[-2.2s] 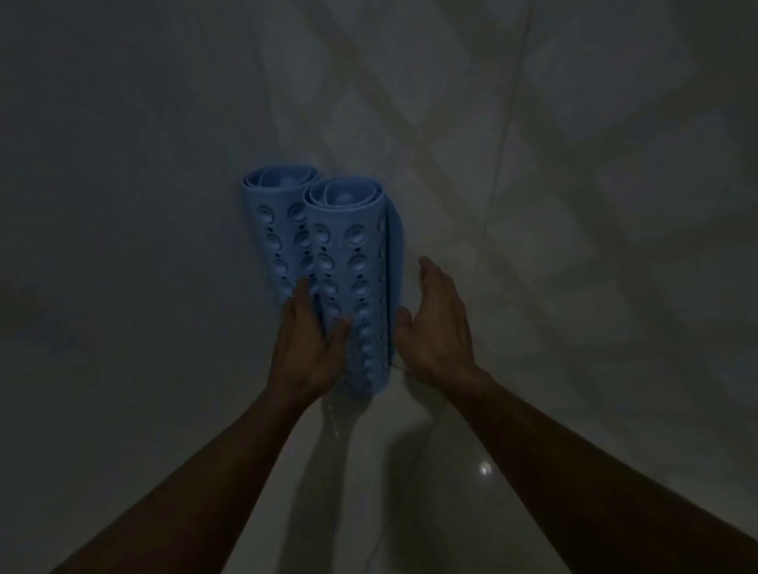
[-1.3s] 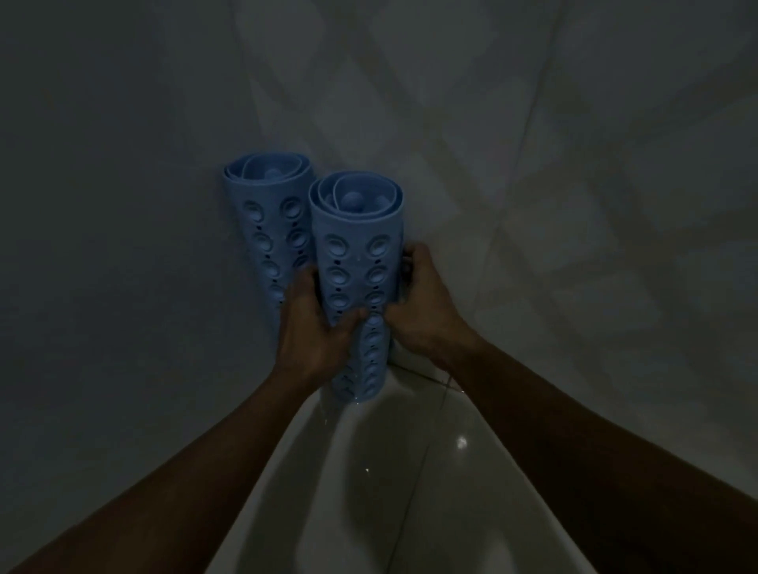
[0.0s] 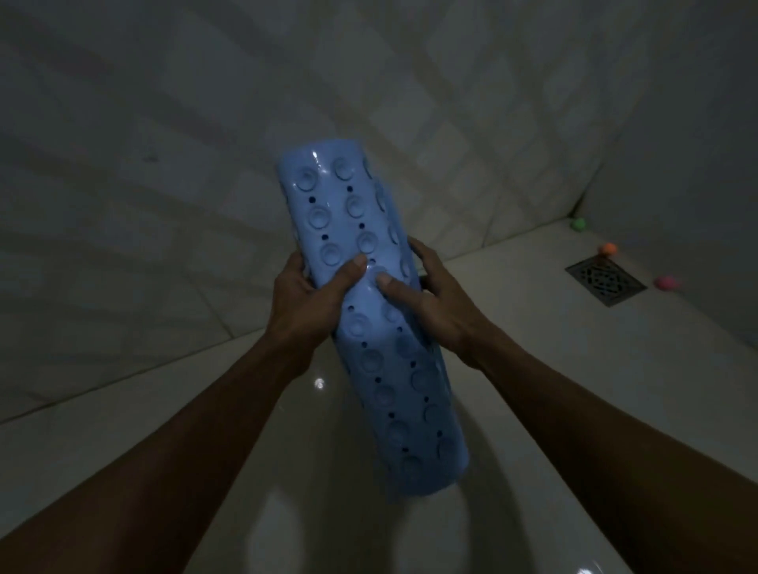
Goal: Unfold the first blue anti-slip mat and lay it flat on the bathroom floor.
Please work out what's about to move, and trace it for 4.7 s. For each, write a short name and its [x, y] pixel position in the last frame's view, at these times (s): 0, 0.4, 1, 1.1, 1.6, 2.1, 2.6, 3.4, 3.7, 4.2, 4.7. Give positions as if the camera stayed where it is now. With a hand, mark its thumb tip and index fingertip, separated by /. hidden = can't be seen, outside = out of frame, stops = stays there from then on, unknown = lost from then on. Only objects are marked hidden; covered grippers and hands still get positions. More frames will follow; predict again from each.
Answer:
blue anti-slip bath mat: [374, 317] [419, 358] [516, 375] [518, 373] [507, 382] [482, 400] [454, 415] [424, 435] [420, 435] [394, 451] [393, 456]
left hand: [364, 260]/[340, 246] [400, 282]/[357, 304] [513, 333]/[460, 331] [519, 335]/[474, 329] [507, 346]/[481, 337] [481, 376]/[443, 372] [441, 424]/[406, 419] [333, 458]/[330, 468] [298, 467]/[300, 479] [230, 511]/[246, 518] [197, 563]/[176, 560]
right hand: [376, 275]/[389, 239] [422, 303]/[415, 312] [525, 319]/[509, 333] [528, 320]/[512, 335] [520, 335]/[510, 323] [485, 363]/[487, 351] [443, 403]/[442, 374] [351, 445]/[356, 410] [327, 443]/[329, 416] [266, 495]/[262, 460] [234, 527]/[221, 494]

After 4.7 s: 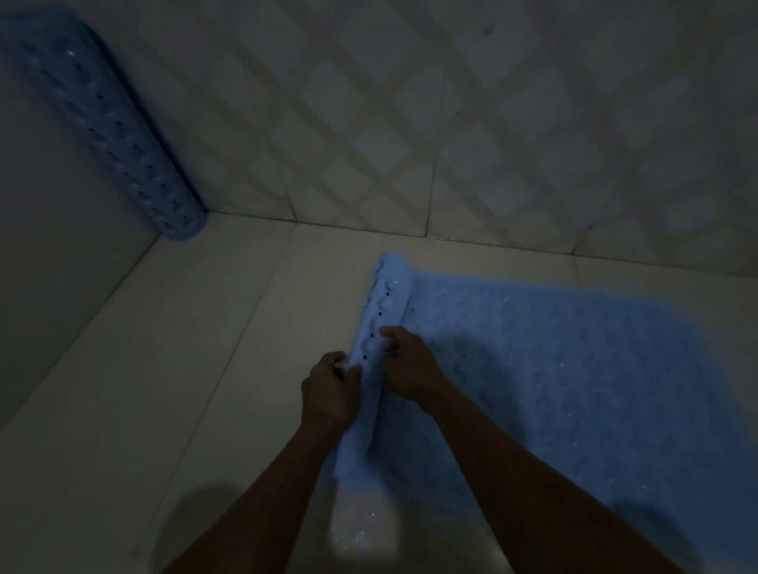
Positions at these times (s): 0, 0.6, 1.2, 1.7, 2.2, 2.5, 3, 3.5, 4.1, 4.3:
blue anti-slip bath mat: [533, 396] [545, 388] [499, 380] stops
left hand: [358, 364]/[342, 355] [344, 369]/[325, 352] [367, 327]/[361, 294] [379, 310]/[374, 279] [379, 311]/[373, 283] [378, 311]/[372, 284] [383, 403]/[367, 359] [383, 411]/[367, 366] [477, 440]/[466, 388] [560, 459]/[549, 405]
right hand: [389, 360]/[385, 335] [382, 357]/[372, 324] [412, 308]/[417, 279] [410, 309]/[416, 283] [413, 312]/[415, 287] [410, 304]/[414, 280] [403, 404]/[418, 360] [405, 413]/[421, 372] [494, 445]/[504, 401] [607, 458]/[628, 423]

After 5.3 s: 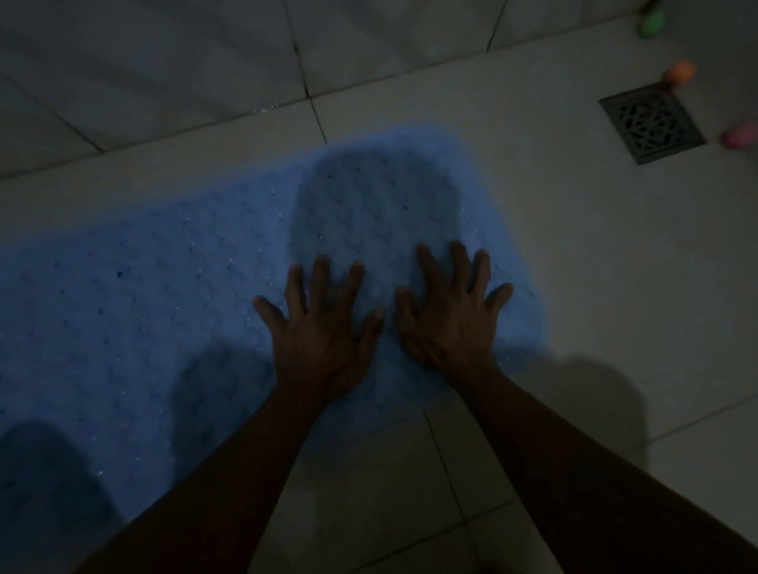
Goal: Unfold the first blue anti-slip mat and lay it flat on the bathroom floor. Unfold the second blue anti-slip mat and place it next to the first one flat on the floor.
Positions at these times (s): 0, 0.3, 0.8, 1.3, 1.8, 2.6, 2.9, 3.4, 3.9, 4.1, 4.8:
left hand: [377, 314]/[352, 267] [346, 214]/[323, 168] [336, 216]/[317, 174] [335, 215]/[315, 171] [327, 212]/[313, 169] outside outside outside outside outside unknown
right hand: [402, 291]/[425, 248] [367, 211]/[389, 159] [360, 201]/[381, 159] [365, 202]/[380, 158] [354, 197]/[368, 154] outside outside outside outside outside unknown

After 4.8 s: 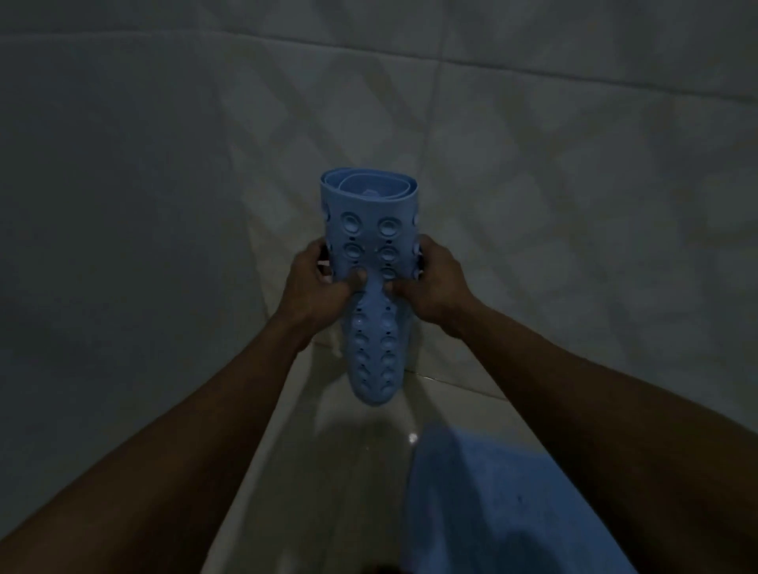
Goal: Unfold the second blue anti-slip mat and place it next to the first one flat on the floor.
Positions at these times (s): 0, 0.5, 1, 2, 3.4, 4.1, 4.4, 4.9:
blue anti-slip bath mat: [373, 282] [531, 330] outside outside outside outside outside outside
left hand: [367, 268]/[344, 244] [525, 281]/[514, 294] outside/[747, 451] outside outside outside outside outside
right hand: [387, 287]/[399, 253] [563, 294]/[582, 265] outside outside outside outside outside outside

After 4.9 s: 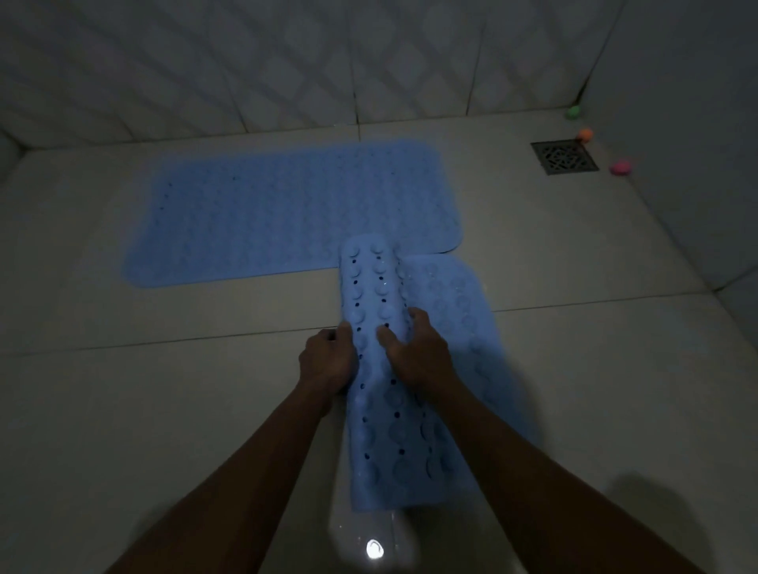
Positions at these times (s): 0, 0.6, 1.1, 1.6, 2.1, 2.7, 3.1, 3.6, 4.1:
blue anti-slip bath mat: [403, 370] [365, 375] [353, 374] [338, 376] [324, 376] [305, 370] [285, 372] stops
left hand: [345, 317]/[350, 339] [275, 306]/[293, 336] [226, 313]/[246, 345] [188, 314]/[205, 344] [163, 320]/[153, 326] [143, 337]/[120, 316] [124, 319]/[118, 298] [154, 323]/[134, 299] [161, 330]/[139, 302]
right hand: [381, 328]/[404, 310] [331, 309]/[335, 293] [286, 328]/[301, 310] [248, 316]/[259, 304] [199, 334]/[194, 328] [190, 343]/[198, 314] [181, 321]/[187, 289] [181, 325]/[189, 289] [183, 329]/[193, 292]

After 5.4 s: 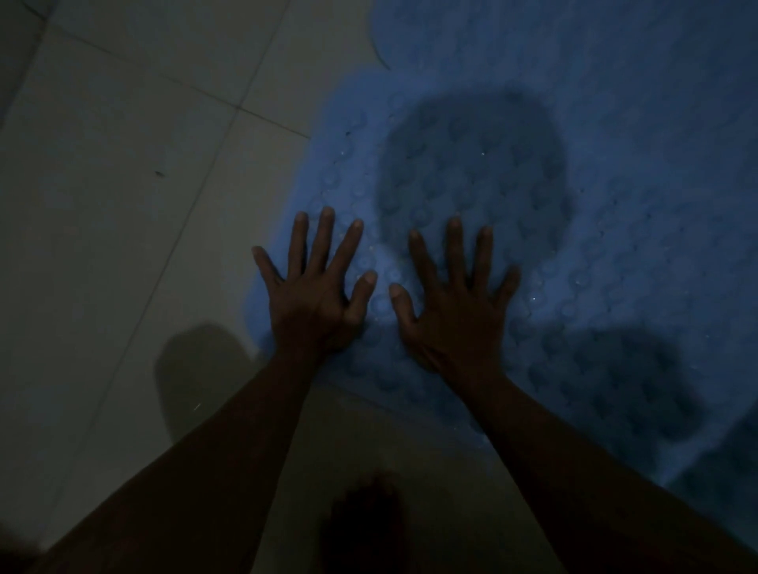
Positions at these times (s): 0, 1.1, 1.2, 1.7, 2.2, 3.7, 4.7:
left hand: [369, 273]/[352, 225] [674, 429]/[687, 369] [680, 429]/[690, 367] [687, 433]/[694, 370] outside [738, 248]/[748, 198] outside
right hand: [400, 288]/[427, 234] [723, 450]/outside [724, 450]/outside [718, 444]/outside outside outside outside

